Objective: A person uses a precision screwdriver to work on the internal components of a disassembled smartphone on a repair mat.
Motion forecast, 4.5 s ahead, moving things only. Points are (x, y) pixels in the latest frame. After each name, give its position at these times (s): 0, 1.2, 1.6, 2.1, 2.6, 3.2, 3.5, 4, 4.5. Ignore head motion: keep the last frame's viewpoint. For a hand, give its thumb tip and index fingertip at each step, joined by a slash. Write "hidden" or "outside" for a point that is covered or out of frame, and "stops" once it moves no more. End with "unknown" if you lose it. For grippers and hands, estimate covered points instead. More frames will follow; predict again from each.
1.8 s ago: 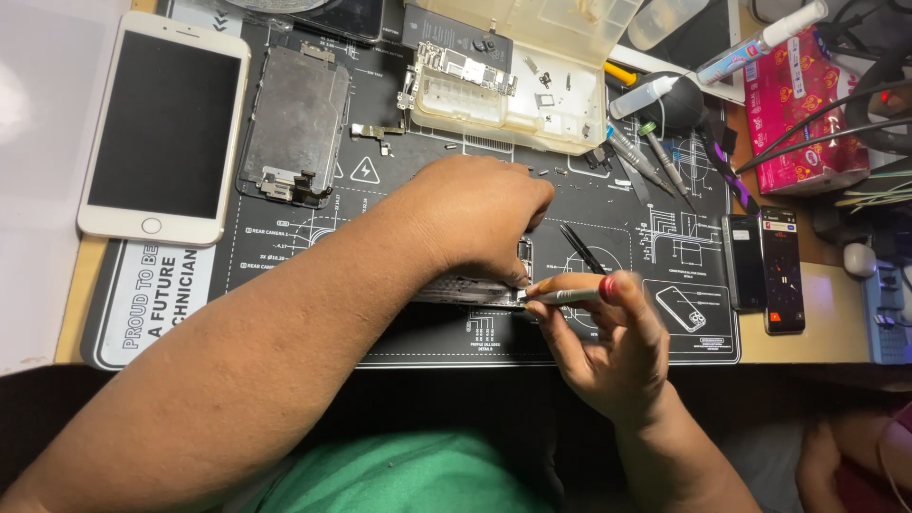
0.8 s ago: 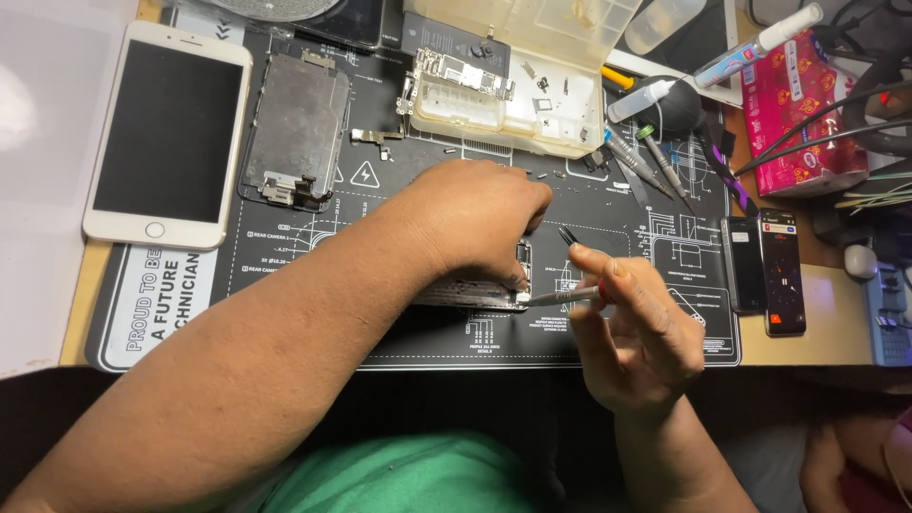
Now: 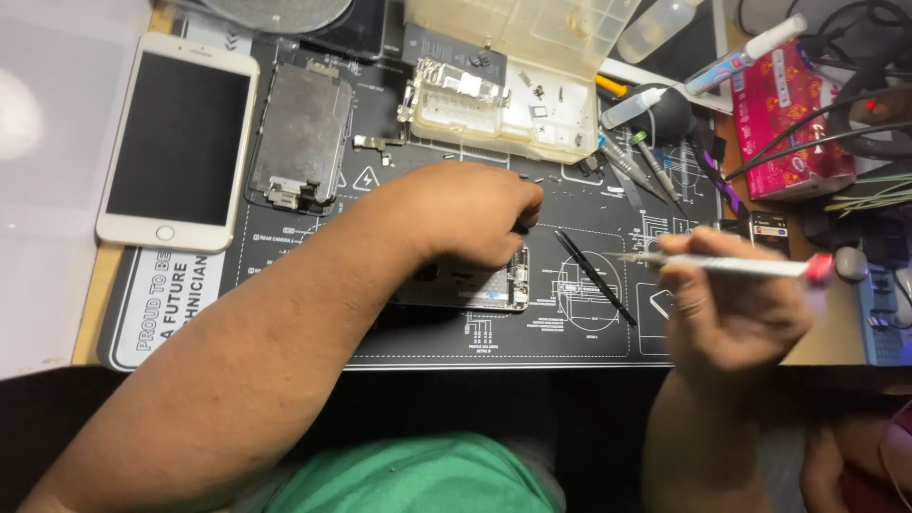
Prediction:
silver precision screwdriver with red cap: (730, 265) (667, 161) (646, 170) (669, 166) (661, 168) (659, 168) (654, 172) (662, 161) (661, 159)
left hand: (504, 237)/(519, 229) (535, 199)/(537, 191) (544, 173)/(550, 170) (550, 196)/(548, 173) (562, 197)/(561, 190) (523, 201)/(528, 194) (530, 172)/(537, 165) (560, 196)/(569, 173) (563, 189)/(566, 185)
right hand: (683, 264)/(706, 235) (625, 173)/(628, 162) (612, 184)/(615, 172) (626, 178)/(633, 168) (624, 184)/(630, 172) (620, 184)/(627, 173) (619, 183)/(625, 174) (639, 168)/(640, 158) (637, 166)/(637, 156)

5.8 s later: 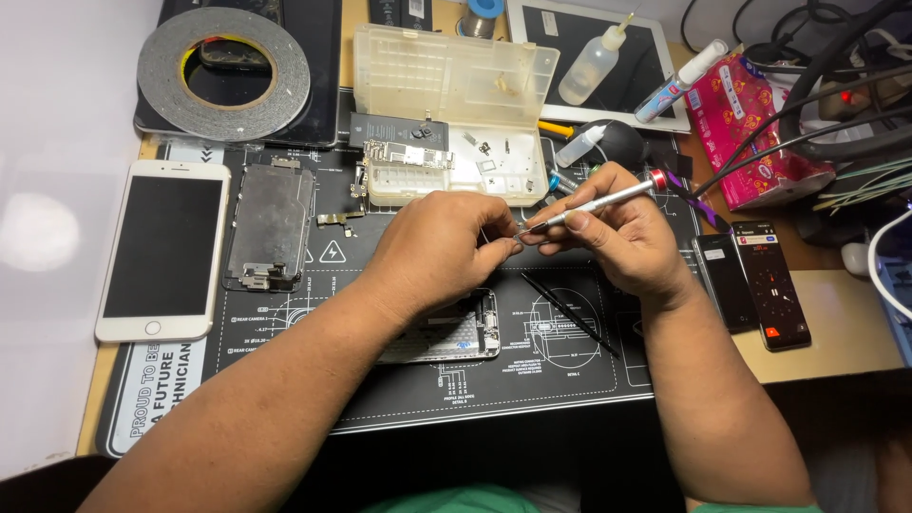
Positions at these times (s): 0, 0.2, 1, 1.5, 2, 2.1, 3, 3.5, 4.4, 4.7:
silver precision screwdriver with red cap: (594, 204) (612, 203) (560, 330) (546, 318) (542, 319) (542, 320) (505, 307) (500, 306) (493, 309) (554, 307)
left hand: (508, 245)/(508, 237) (495, 252)/(492, 239) (464, 342)/(496, 267) (470, 346)/(498, 265) (468, 342)/(497, 263) (468, 344)/(498, 263) (468, 344)/(497, 266) (467, 343)/(495, 263) (468, 345)/(497, 265) (470, 336)/(495, 264)
right hand: (572, 217)/(573, 204) (588, 211)/(592, 198) (521, 336)/(532, 325) (507, 322)/(518, 313) (505, 324)/(517, 315) (505, 326)/(515, 315) (511, 306)/(520, 270) (507, 311)/(505, 277) (497, 304)/(505, 269) (545, 307)/(582, 258)

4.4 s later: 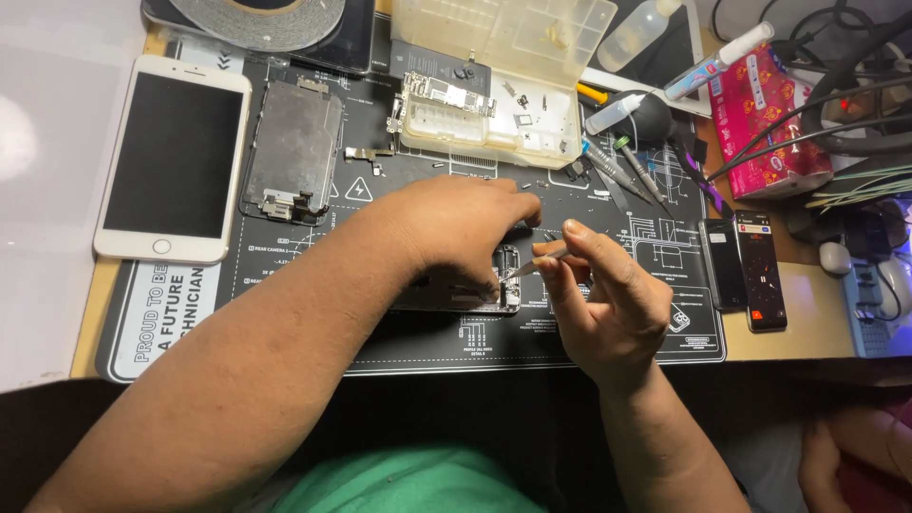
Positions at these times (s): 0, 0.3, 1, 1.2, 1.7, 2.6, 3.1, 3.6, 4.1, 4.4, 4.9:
silver precision screwdriver with red cap: (542, 262) (598, 267) (637, 280) (631, 280) (591, 271) (574, 273) (574, 276) (576, 278) (587, 275) (604, 286) (579, 301)
left hand: (494, 301)/(527, 224) (499, 292)/(526, 223) (500, 223)/(508, 203) (499, 230)/(509, 204) (488, 276)/(517, 223) (493, 280)/(518, 225) (486, 270)/(516, 225) stops
right hand: (544, 258)/(561, 222) (587, 266)/(635, 220) (615, 283)/(635, 270) (607, 285)/(628, 266) (561, 288)/(648, 244) (573, 281)/(605, 235) (575, 287)/(613, 242) (555, 293)/(626, 245) (548, 291)/(651, 240) (563, 300)/(687, 252) (549, 316)/(654, 271)

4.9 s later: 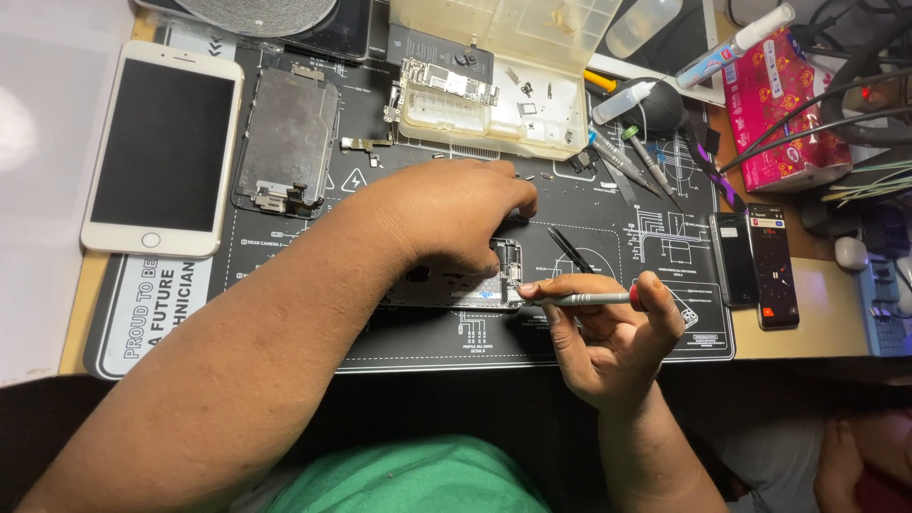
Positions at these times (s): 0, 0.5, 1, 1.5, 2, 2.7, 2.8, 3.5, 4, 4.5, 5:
silver precision screwdriver with red cap: (581, 299) (580, 302) (566, 311) (558, 293) (550, 294) (556, 287) (561, 298) (725, 175) (706, 188) (693, 200) (688, 202)
left hand: (488, 266)/(520, 218) (486, 266)/(520, 220) (487, 268)/(519, 221) (488, 267)/(522, 219) (488, 268)/(524, 217) (490, 269)/(520, 219) (489, 271)/(519, 218) (525, 165)/(538, 163) (541, 91)/(558, 104) (541, 97)/(557, 106) (542, 114)/(558, 117)
right hand: (551, 314)/(660, 269) (548, 314)/(655, 275) (534, 321)/(618, 287) (570, 300)/(581, 270) (561, 295)/(572, 266) (547, 286)/(575, 247) (535, 307)/(581, 262) (709, 174)/(721, 165) (680, 188)/(698, 182) (676, 207)/(687, 194) (671, 208)/(684, 197)

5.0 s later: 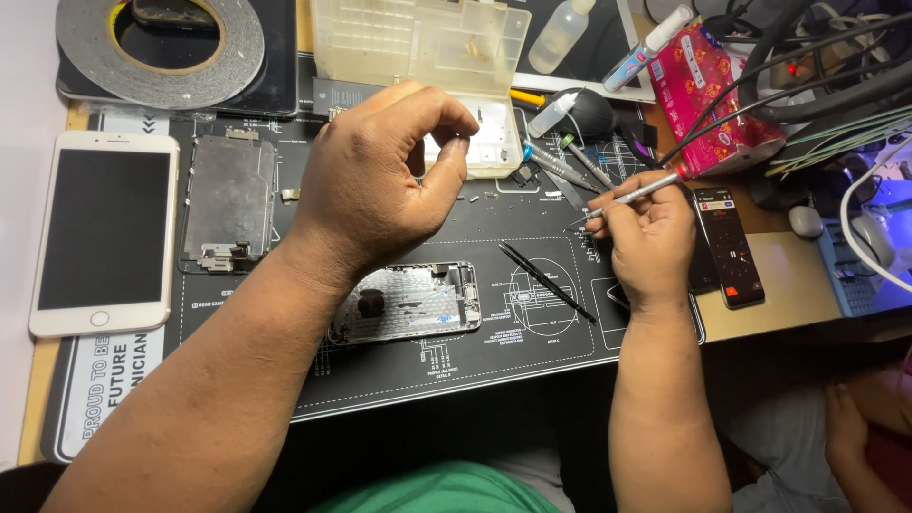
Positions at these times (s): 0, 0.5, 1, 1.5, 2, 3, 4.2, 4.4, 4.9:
silver precision screwdriver with red cap: (627, 198) (650, 215) (550, 326) (545, 338) (541, 340) (581, 314) (577, 314) (575, 313) (572, 321)
left hand: (451, 144)/(465, 145) (465, 164)/(467, 162) (424, 303)/(435, 249) (417, 304)/(440, 246) (415, 303)/(443, 238) (480, 305)/(472, 289) (475, 298)/(476, 284) (477, 302)/(476, 283) (442, 272)/(456, 263)
right hand: (614, 206)/(622, 194) (625, 218)/(640, 205) (525, 327)/(533, 311) (517, 335)/(524, 324) (512, 340)/(522, 327) (558, 309)/(571, 300) (554, 313)/(569, 302) (553, 313)/(568, 302) (550, 322)/(561, 313)

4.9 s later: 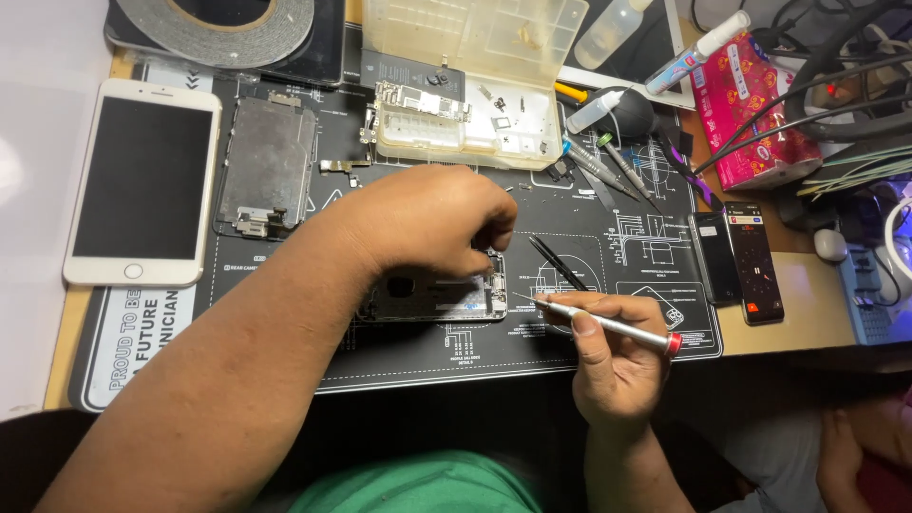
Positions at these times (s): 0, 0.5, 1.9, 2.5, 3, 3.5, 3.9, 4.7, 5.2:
silver precision screwdriver with red cap: (607, 322) (573, 310) (572, 271) (571, 271) (573, 271) (579, 275) (577, 277) (595, 267) (598, 264)
left hand: (477, 261)/(491, 253) (467, 278)/(485, 258) (471, 280)/(491, 256) (471, 282)/(492, 257) (473, 283)/(493, 256) (470, 282)/(493, 257) (472, 284)/(493, 257) (486, 303)/(505, 281) (510, 291)/(516, 274)
right hand: (584, 320)/(596, 313) (539, 303)/(549, 308) (536, 265)/(541, 276) (536, 267)/(539, 276) (542, 268)/(548, 277) (552, 272)/(558, 278) (549, 274)/(556, 278) (587, 256)/(584, 264) (594, 252)/(596, 256)

